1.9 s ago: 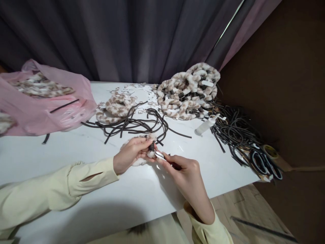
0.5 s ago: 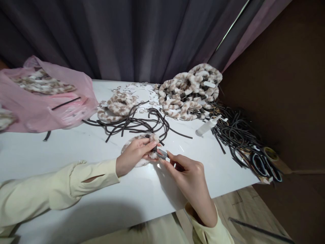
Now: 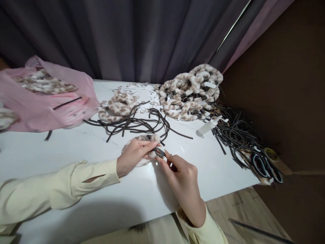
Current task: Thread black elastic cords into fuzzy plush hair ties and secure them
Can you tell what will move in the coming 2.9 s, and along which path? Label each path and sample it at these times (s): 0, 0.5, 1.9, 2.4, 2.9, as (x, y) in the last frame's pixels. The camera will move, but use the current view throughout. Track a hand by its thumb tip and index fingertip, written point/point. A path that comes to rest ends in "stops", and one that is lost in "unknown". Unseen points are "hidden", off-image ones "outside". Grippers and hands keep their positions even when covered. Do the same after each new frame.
spotted plush hair tie with black cord wrap: (143, 150) (142, 150) (140, 152) (185, 131) (192, 74)
pink thread snips: (166, 158) (167, 160) (201, 152) (194, 155) (193, 156)
left hand: (160, 142)/(162, 150) (160, 139)/(162, 146) (121, 150)/(124, 165) (172, 122)/(165, 119) (201, 65)/(202, 61)
right hand: (164, 158)/(163, 162) (166, 159)/(165, 163) (198, 152)/(197, 149) (192, 153)/(189, 149) (192, 155)/(190, 150)

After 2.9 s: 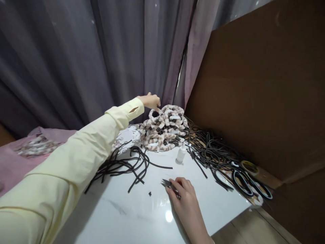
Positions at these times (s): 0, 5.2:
pink thread snips: (172, 188) (189, 183)
left hand: (159, 110)/(161, 107) (88, 160)/(93, 152)

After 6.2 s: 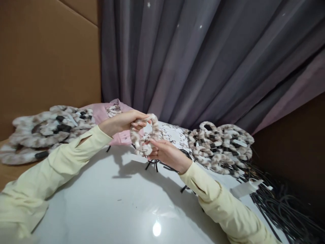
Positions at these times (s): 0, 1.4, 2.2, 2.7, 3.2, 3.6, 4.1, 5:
spotted plush hair tie with white tag: (145, 136) (151, 171) (158, 177) (141, 197) (134, 193) (136, 194) (135, 195) (136, 197)
left hand: (153, 117)/(145, 123) (148, 177)/(152, 173) (142, 173)/(150, 172) (148, 181)/(149, 186) (152, 178)/(142, 184) (151, 176)/(148, 178) (148, 176)/(150, 178) (150, 173)/(146, 177)
right hand: (150, 141)/(147, 146) (160, 177)/(152, 180) (157, 168)/(157, 170) (153, 174)/(152, 179) (153, 185)/(151, 181) (156, 181)/(151, 184) (152, 191)/(152, 199) (154, 191)/(150, 200)

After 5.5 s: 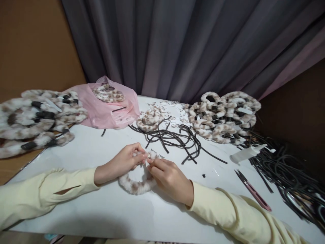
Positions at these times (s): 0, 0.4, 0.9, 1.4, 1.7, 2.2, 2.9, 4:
spotted plush hair tie with white tag: (138, 176) (142, 175) (142, 180) (142, 183) (141, 181) (139, 181) (148, 188) (146, 186)
left hand: (150, 154)/(144, 158) (149, 156)/(147, 163) (149, 160)/(150, 164) (146, 167)/(145, 172) (148, 162)/(147, 163) (146, 161)/(148, 159) (144, 177)/(155, 174) (147, 171)/(155, 168)
right hand: (152, 170)/(150, 176) (161, 159)/(155, 165) (161, 156)/(162, 160) (153, 160)/(159, 163) (161, 160)/(156, 164) (163, 168)/(159, 167) (149, 166)/(152, 165) (146, 171)/(151, 176)

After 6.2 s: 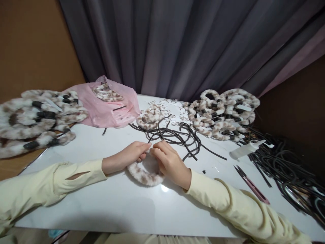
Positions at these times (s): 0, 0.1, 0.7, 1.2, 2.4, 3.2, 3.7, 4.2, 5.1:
spotted plush hair tie with white tag: (146, 169) (146, 170) (150, 165) (151, 166) (153, 168) (150, 181) (146, 178) (144, 165) (151, 160)
left hand: (156, 144)/(145, 151) (155, 144)/(146, 152) (155, 146)/(153, 151) (152, 146)/(144, 157) (151, 154)/(148, 156) (154, 165)/(153, 163) (153, 158)/(148, 162) (151, 146)/(150, 147) (149, 139)/(154, 141)
right hand: (158, 154)/(150, 157) (155, 157)/(149, 161) (160, 148)/(159, 152) (160, 153)/(153, 158) (153, 150)/(157, 149) (152, 161)/(158, 149) (156, 150)/(161, 144) (158, 121)/(151, 113) (163, 154)/(159, 142)

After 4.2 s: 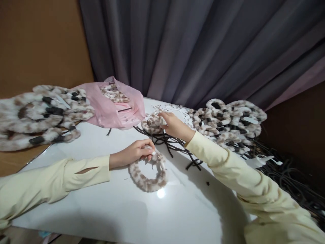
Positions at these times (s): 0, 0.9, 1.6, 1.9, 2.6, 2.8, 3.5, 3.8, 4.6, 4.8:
spotted plush hair tie with white tag: (148, 171) (154, 167) (168, 187) (168, 186) (168, 185) (168, 186) (172, 187) (175, 189) (174, 191) (170, 187)
left hand: (156, 151)/(154, 152) (155, 144)/(159, 147) (175, 158)/(167, 167) (177, 160)/(168, 169) (180, 157)/(174, 166) (181, 157)/(172, 166) (182, 163)/(171, 172) (179, 170)/(167, 178) (183, 163)/(171, 172) (182, 161)/(170, 167)
right hand: (163, 126)/(157, 118) (167, 161)/(164, 148) (178, 170)/(181, 167) (178, 169)/(183, 170) (184, 176)/(177, 173) (185, 174)/(177, 175) (180, 163)/(186, 164) (179, 171)/(185, 169) (187, 174)/(184, 180) (183, 185)/(182, 190)

